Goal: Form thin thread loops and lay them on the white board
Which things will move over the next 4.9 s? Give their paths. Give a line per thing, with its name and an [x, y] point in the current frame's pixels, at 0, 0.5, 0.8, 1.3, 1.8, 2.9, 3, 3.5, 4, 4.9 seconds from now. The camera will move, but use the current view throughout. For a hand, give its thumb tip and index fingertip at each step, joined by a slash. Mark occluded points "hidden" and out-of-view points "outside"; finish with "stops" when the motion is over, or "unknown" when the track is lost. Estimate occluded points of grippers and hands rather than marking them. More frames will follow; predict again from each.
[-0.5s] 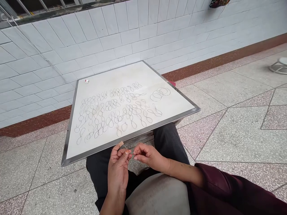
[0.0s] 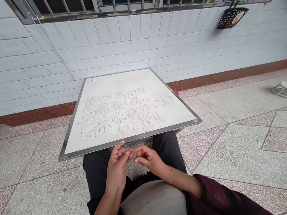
thin thread loop: [130, 152] [130, 151] [129, 149] [131, 149] [131, 148] [131, 150] [131, 151] [132, 152] [134, 154] [140, 162]
left hand: [129, 151]/[124, 142] [128, 149]/[123, 141] [127, 148]/[121, 139] [130, 147]/[123, 139] [129, 146]/[124, 139] [131, 148]/[125, 141] [131, 149]/[125, 142] [132, 150]/[126, 143] [134, 152]/[129, 143] [138, 153]/[135, 145]
right hand: [134, 161]/[133, 154] [135, 156]/[133, 152] [136, 154]/[133, 152] [130, 161]/[132, 152] [133, 156]/[132, 151] [133, 158]/[133, 155] [134, 158]/[133, 155] [132, 161]/[134, 158] [132, 163]/[131, 150] [138, 153]/[134, 146]

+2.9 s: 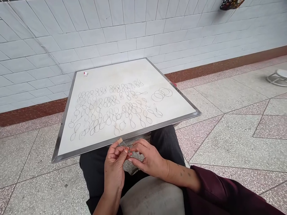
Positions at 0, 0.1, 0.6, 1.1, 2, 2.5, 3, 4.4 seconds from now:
thin thread loop: [128, 150] [128, 151] [129, 152] [131, 154] [138, 162] [137, 161] [137, 159] [134, 154]
left hand: [127, 148]/[121, 140] [127, 149]/[121, 141] [129, 151]/[122, 142] [131, 152]/[125, 143] [136, 154]/[132, 144] [136, 153]/[132, 145] [137, 153]/[132, 145] [134, 152]/[128, 143]
right hand: [130, 159]/[130, 155] [131, 159]/[131, 156] [130, 161]/[132, 159] [129, 164]/[128, 150] [135, 154]/[131, 145] [134, 153]/[132, 145] [135, 153]/[132, 146] [133, 153]/[134, 152]

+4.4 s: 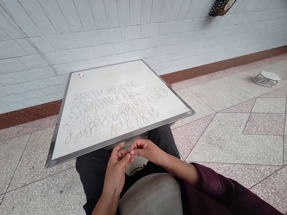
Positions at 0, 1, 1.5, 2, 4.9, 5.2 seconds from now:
thin thread loop: [131, 154] [131, 150] [132, 152] [140, 150] hidden hidden
left hand: [131, 152]/[125, 143] [130, 149]/[126, 143] [131, 152]/[129, 145] [138, 153]/[131, 143] unknown
right hand: [130, 153]/[131, 152] [130, 147]/[132, 147] [131, 149]/[133, 149] [138, 145]/[139, 146] [157, 97]/[155, 97] [155, 97]/[154, 98]

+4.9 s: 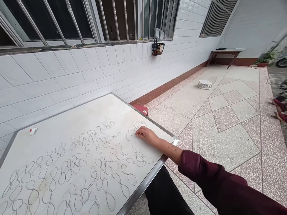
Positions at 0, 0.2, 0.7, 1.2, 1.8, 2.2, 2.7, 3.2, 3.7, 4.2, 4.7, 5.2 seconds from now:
thin thread loop: [134, 134] [133, 135] [139, 136] [140, 139] [141, 139] [141, 132] [138, 132] [145, 145] outside outside outside outside
bunch of round thread rings: [137, 128] [137, 128] [139, 129] [140, 131] [143, 129] [143, 131] [142, 134] [143, 136] stops
right hand: [138, 136]/[137, 136] [137, 136]/[136, 138] [144, 129]/[144, 130] [149, 129]/[147, 129] [152, 127]/[149, 128] [149, 133]/[148, 132] [150, 136]/[149, 135] [155, 140]/[151, 137] outside outside outside outside

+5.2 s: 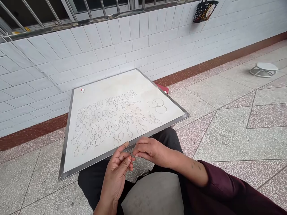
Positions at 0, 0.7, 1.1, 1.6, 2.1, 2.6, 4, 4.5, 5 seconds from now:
thin thread loop: [138, 164] [144, 168] [145, 170] [139, 168] [134, 165] [129, 174] [131, 172] [126, 166] [125, 161]
left hand: [131, 155]/[128, 143] [137, 161]/[134, 146] [139, 167]/[137, 151] [136, 170]/[135, 155] [127, 163]/[119, 150] [122, 164]/[113, 152] [131, 172]/[123, 153] [130, 167]/[118, 149] [126, 160]/[116, 147]
right hand: [135, 155]/[133, 157] [137, 158]/[136, 160] [138, 163]/[137, 167] [138, 165]/[135, 168] [131, 156]/[130, 157] [136, 169]/[131, 168] [129, 173]/[133, 167] [123, 167]/[131, 162] [122, 160]/[128, 157]

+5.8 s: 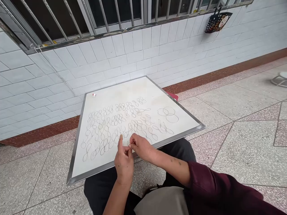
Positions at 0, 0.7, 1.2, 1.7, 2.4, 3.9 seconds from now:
thin thread loop: [130, 147] [134, 131] [135, 132] [136, 135] [139, 147] [132, 150]
left hand: [130, 146]/[120, 136] [136, 129]/[127, 124] [137, 129]/[130, 126] [137, 133]/[130, 128] [139, 141]/[133, 134] [131, 144]/[123, 136]
right hand: [131, 146]/[131, 145] [135, 130]/[136, 129] [136, 130]/[135, 128] [134, 129]/[135, 132] [137, 137]/[135, 138] [134, 147]/[133, 152]

